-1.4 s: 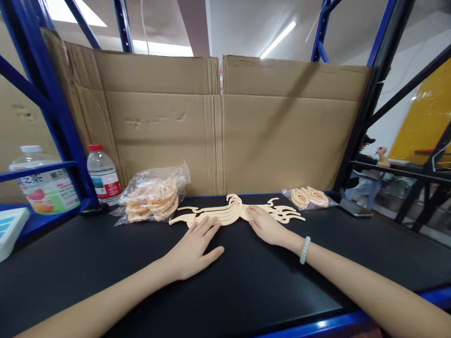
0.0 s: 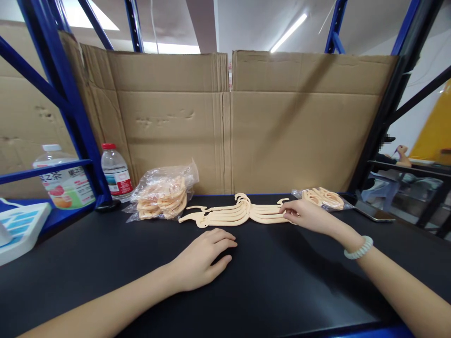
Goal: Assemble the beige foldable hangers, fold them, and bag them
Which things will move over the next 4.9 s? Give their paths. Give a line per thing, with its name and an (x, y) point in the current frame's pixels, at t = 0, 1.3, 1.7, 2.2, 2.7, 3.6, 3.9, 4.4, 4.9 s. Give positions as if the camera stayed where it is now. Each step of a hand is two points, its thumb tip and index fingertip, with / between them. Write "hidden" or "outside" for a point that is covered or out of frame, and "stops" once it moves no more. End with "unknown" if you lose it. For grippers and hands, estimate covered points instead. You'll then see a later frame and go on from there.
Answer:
beige foldable hanger: (249, 218) (249, 218) (249, 218) (247, 218) (247, 218) (252, 196) (245, 204) (246, 208) (240, 206)
left hand: (228, 258)/(239, 250) (229, 259)/(240, 251) (229, 259)/(240, 250) (228, 258)/(242, 241) (227, 250)/(235, 239) (209, 219)/(202, 208) (221, 229)/(218, 208) (220, 225)/(222, 217) (219, 225)/(220, 215)
right hand: (286, 213)/(282, 218) (284, 220)/(279, 221) (282, 220)/(279, 221) (278, 222)/(276, 223) (278, 222)/(278, 225) (277, 210)/(275, 210) (273, 220)/(270, 219) (280, 208)/(278, 211) (274, 212)/(270, 203)

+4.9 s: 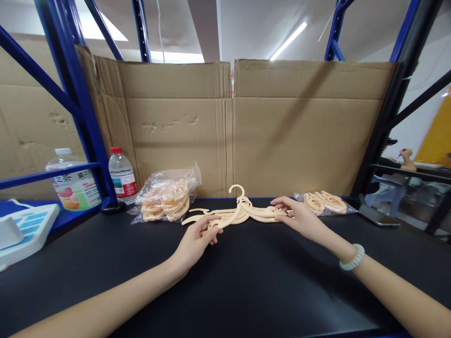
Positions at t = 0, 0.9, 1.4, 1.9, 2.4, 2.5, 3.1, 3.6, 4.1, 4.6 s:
beige foldable hanger: (242, 208) (244, 254) (240, 252) (242, 252) (241, 256) (241, 256) (228, 249) (230, 249) (229, 251) (237, 254)
left hand: (222, 227)/(222, 218) (232, 230)/(229, 238) (232, 229)/(230, 229) (238, 238)/(236, 229) (240, 241)/(238, 231) (239, 239)/(236, 227) (218, 230)/(219, 226) (220, 239)/(226, 239) (216, 239)/(230, 240) (222, 247)/(236, 251)
right hand: (276, 215)/(272, 207) (259, 226)/(260, 217) (250, 252)/(238, 244) (250, 262)/(241, 251) (250, 268)/(250, 261) (249, 270)/(243, 260) (254, 264)/(241, 249) (255, 266)/(237, 247) (255, 263)/(235, 251) (250, 254)/(246, 255)

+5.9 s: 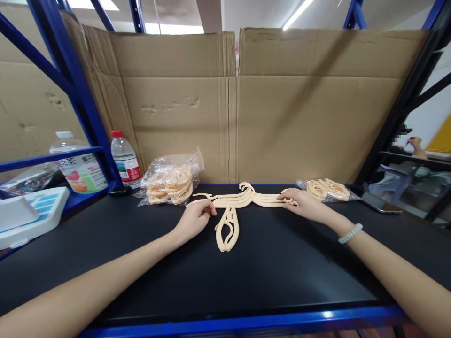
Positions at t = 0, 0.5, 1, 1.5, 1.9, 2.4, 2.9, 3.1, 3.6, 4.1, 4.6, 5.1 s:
beige foldable hanger: (252, 200) (252, 201) (258, 181) (248, 192) (247, 194) (245, 193) (249, 208) (252, 225) (247, 229) (247, 233) (260, 231) (251, 243)
left hand: (204, 217)/(214, 216) (207, 219)/(218, 216) (211, 213)/(216, 207) (223, 215)/(224, 194) (220, 207)/(223, 200) (221, 208)/(224, 201) (224, 209)/(220, 200) (232, 213)/(229, 204) (240, 225)/(240, 207) (241, 225)/(239, 211) (232, 221)/(234, 211) (235, 233)/(239, 224)
right hand: (285, 203)/(278, 202) (278, 205)/(279, 208) (283, 195)/(285, 196) (277, 208)/(268, 204) (280, 195)/(278, 196) (281, 194)/(274, 185) (279, 194)/(273, 189) (271, 198)/(272, 191) (252, 223)/(253, 223) (253, 224)/(248, 228) (259, 220)/(256, 206) (259, 249)/(247, 229)

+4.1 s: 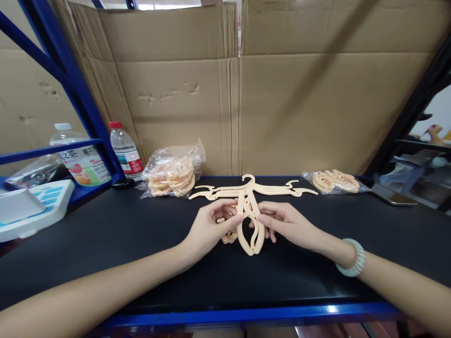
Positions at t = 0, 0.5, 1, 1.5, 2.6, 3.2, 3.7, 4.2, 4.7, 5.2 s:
beige foldable hanger: (250, 225) (263, 223) (255, 235) (255, 230) stops
beige foldable hanger: (253, 189) (253, 189) (253, 189) (253, 189) (253, 189) (253, 189) (253, 189) (254, 190) (260, 175) (256, 171)
left hand: (244, 218)/(241, 203) (234, 213)/(236, 203) (238, 225)/(242, 216) (239, 229)/(243, 225) (236, 222)/(242, 225) (237, 224)/(242, 227) (216, 201)/(221, 201) (217, 202)/(222, 204) (218, 202)/(223, 202) (218, 195)/(218, 187)
right hand: (257, 216)/(251, 220) (262, 212)/(259, 198) (263, 241)/(250, 221) (262, 243)/(249, 231) unknown

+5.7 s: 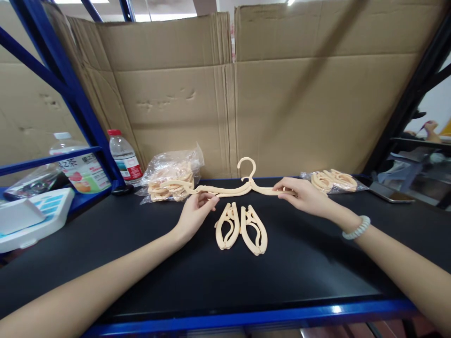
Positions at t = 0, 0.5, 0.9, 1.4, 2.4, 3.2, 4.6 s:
beige foldable hanger: (251, 183) (247, 184) (249, 189) (244, 187) (250, 207) (253, 219) (276, 228)
left hand: (218, 197)/(216, 197) (224, 205)/(221, 185) (222, 204)/(225, 194) (220, 200)/(223, 192) (233, 189)/(228, 182) (248, 206)/(249, 195) (224, 189)/(224, 187)
right hand: (280, 193)/(275, 192) (278, 196)/(268, 193) (284, 190)/(283, 190) (279, 192)/(274, 184) (271, 184)/(267, 182) (256, 208)/(252, 196) (274, 209)/(269, 201)

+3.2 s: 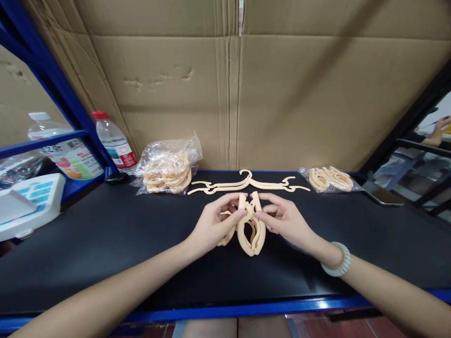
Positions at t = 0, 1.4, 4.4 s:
beige foldable hanger: (251, 225) (271, 228) (270, 226)
left hand: (247, 212)/(249, 199) (222, 188)/(223, 185) (216, 193)/(220, 189)
right hand: (255, 214)/(251, 197) (270, 209)/(266, 199) (294, 168)/(287, 164)

